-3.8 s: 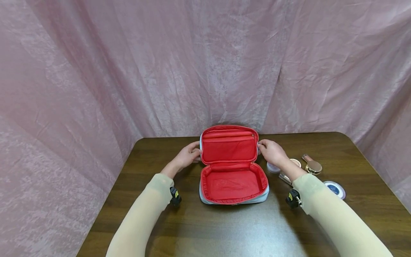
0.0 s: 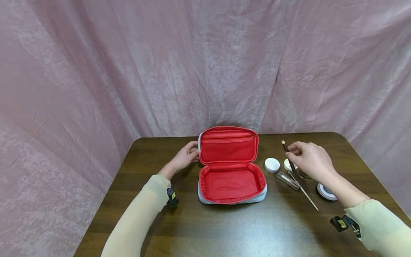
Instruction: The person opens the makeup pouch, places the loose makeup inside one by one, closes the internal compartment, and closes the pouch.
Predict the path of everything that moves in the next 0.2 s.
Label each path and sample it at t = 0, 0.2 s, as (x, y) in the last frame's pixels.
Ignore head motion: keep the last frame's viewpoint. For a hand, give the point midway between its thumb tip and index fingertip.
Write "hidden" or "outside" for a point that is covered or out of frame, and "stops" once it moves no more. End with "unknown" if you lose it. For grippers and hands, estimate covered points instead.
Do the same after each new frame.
dark-handled makeup brush: (290, 161) (283, 150)
right hand: (285, 153) (279, 145)

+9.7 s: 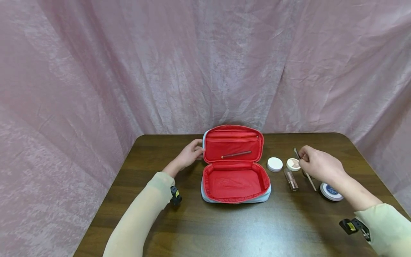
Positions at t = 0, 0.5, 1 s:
gold-handled makeup brush: (306, 170) (288, 149) (265, 128)
right hand: (297, 159) (284, 142) (265, 122)

